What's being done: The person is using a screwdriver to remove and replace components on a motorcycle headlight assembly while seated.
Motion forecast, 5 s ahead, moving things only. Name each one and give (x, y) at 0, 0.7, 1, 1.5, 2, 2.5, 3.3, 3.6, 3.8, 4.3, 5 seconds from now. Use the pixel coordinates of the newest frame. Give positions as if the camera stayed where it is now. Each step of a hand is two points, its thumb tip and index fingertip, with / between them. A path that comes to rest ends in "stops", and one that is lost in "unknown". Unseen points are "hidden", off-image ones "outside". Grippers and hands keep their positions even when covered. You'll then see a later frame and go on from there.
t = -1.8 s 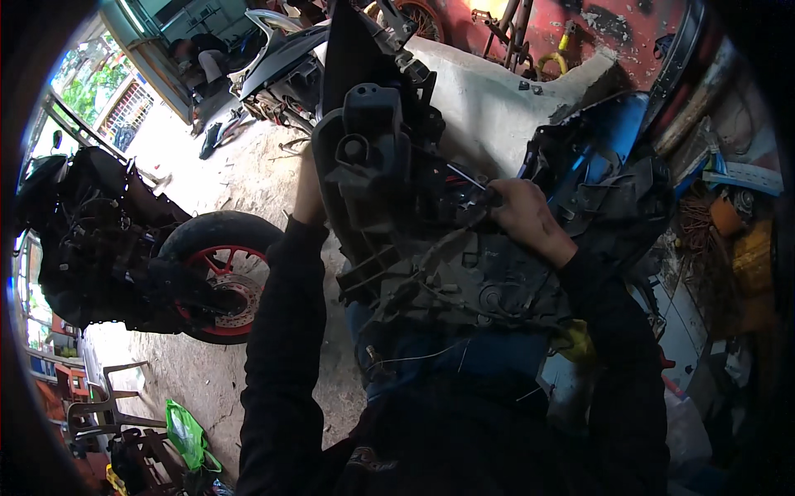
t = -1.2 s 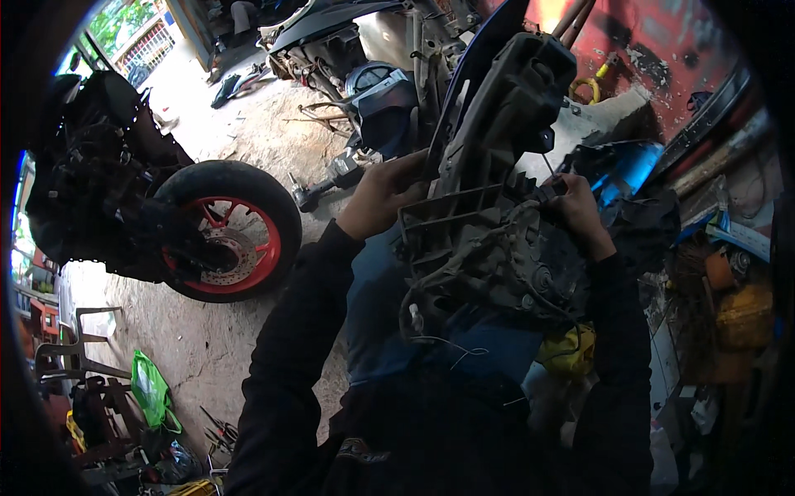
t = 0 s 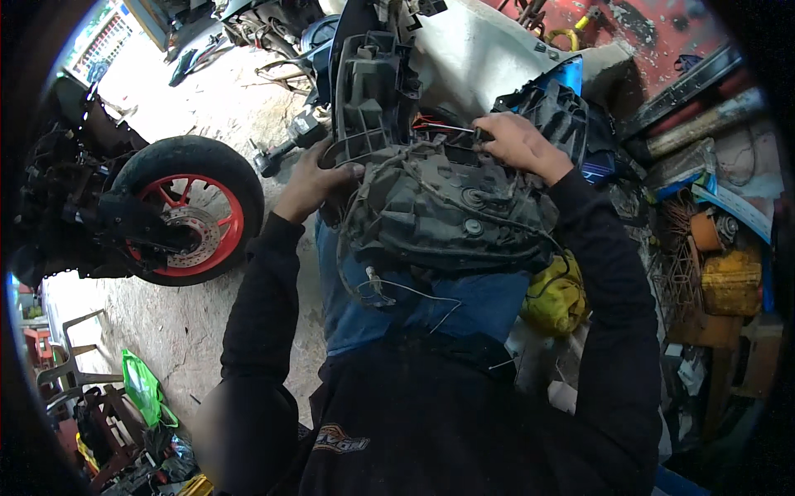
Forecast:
teal-handled screwdriver: (472, 131) (402, 177) (378, 188) (359, 184) (355, 177) (365, 178) (363, 175) (361, 178) (363, 179) (358, 177) hidden
left hand: (356, 169)/(336, 143) (367, 161)/(359, 146) (366, 163)/(359, 145) (362, 166)/(357, 144) (361, 174)/(358, 154) (361, 171)/(360, 145) (363, 165)/(357, 141) stops
right hand: (478, 148)/(477, 130) (414, 170)/(407, 157) (385, 185)/(378, 173) (345, 169)/(341, 143) (343, 186)/(351, 173) (364, 173)/(352, 167) (346, 152)/(350, 142) (346, 156)/(353, 145) (350, 161)/(354, 147) (355, 181)/(345, 173) (363, 211)/(366, 199)

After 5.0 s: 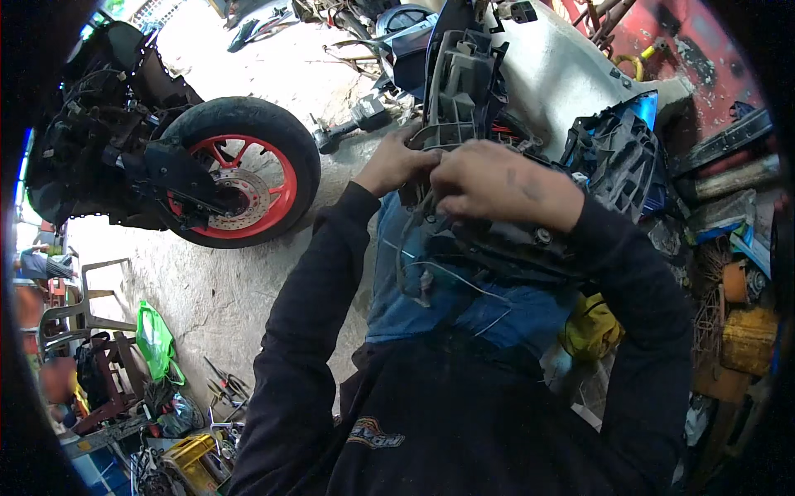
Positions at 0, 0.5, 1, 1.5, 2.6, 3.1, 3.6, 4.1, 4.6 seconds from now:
teal-handled screwdriver: hidden hidden hidden hidden (457, 169) (439, 160) (433, 161) (433, 159) (455, 148)
right hand: (445, 202)/(448, 191) (431, 210)/(434, 212) (435, 211)/(429, 201) (465, 282)/(460, 269) (477, 137)/(471, 120) (452, 129)/(437, 106) (430, 135)/(417, 103) (441, 128)/(424, 97) (477, 128)/(454, 94)

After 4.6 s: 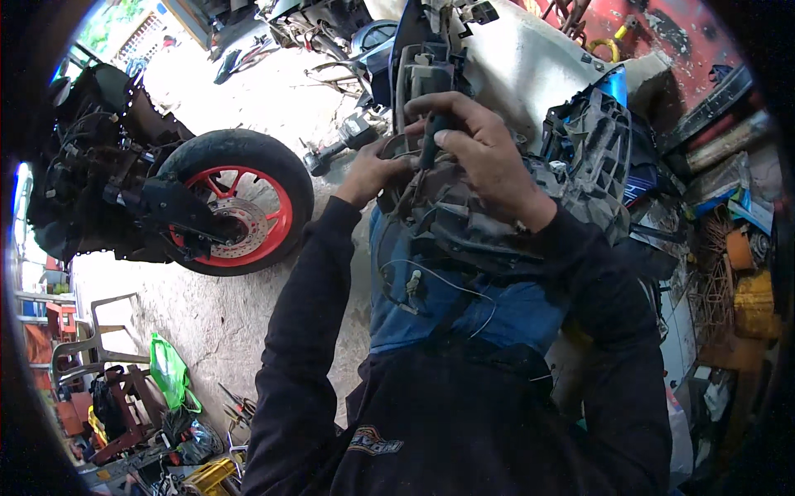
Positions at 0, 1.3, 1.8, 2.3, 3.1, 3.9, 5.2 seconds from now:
black motorcycle headlight assembly: (492, 217) (490, 198) (498, 196) (499, 196) (506, 192) stops
teal-handled screwdriver: (426, 159) (628, 221) (629, 224) (623, 217) (622, 206) (626, 211) (629, 208)
left hand: (414, 160)/(413, 147) (391, 152)/(390, 148) (398, 154)/(397, 149) (402, 152)/(402, 150) stops
right hand: (444, 136)/(418, 107) (642, 209)/(630, 186) (642, 214)/(632, 192) (640, 167)/(631, 193) (626, 188)/(621, 173) (645, 196)/(633, 172) (638, 190)/(636, 169)

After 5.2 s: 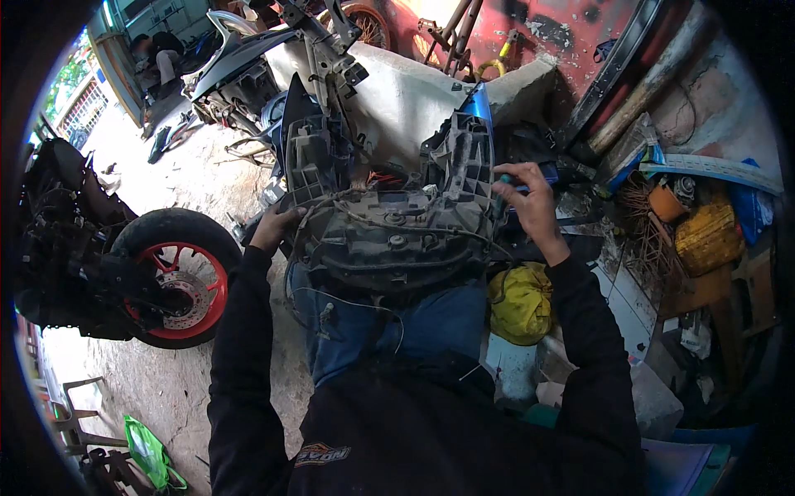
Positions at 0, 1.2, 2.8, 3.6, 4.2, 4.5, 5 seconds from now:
teal-handled screwdriver: (501, 203) (506, 206) hidden hidden (380, 216) (348, 218) hidden
right hand: (503, 185)/(500, 168) (509, 190)/(502, 168) (491, 248)/(498, 244) (465, 220)/(464, 209) (328, 256)/(322, 251) (305, 261)/(306, 260) (324, 221)/(323, 211)

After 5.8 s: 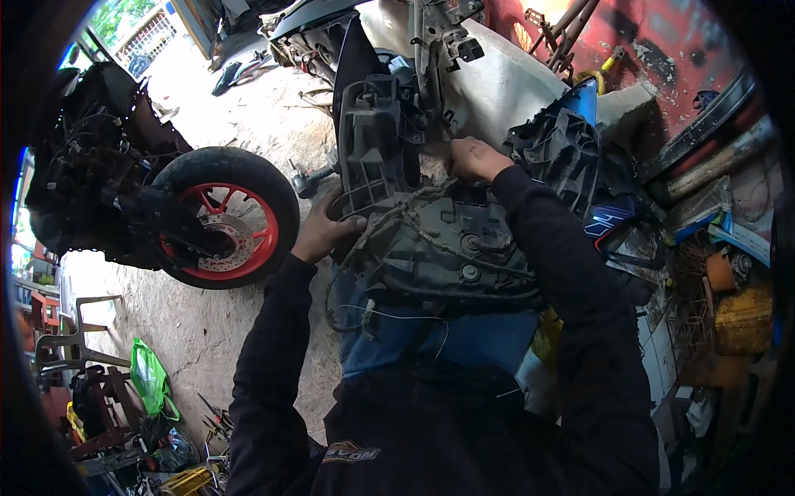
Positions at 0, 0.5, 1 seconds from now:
black motorcycle headlight assembly: (453, 242) (464, 237) (472, 239)
left hand: (365, 223)/(353, 187) (388, 204)/(378, 175) (390, 213)/(377, 176)
right hand: (454, 166)/(454, 158) (461, 244)/(471, 200) (486, 196)/(485, 181)

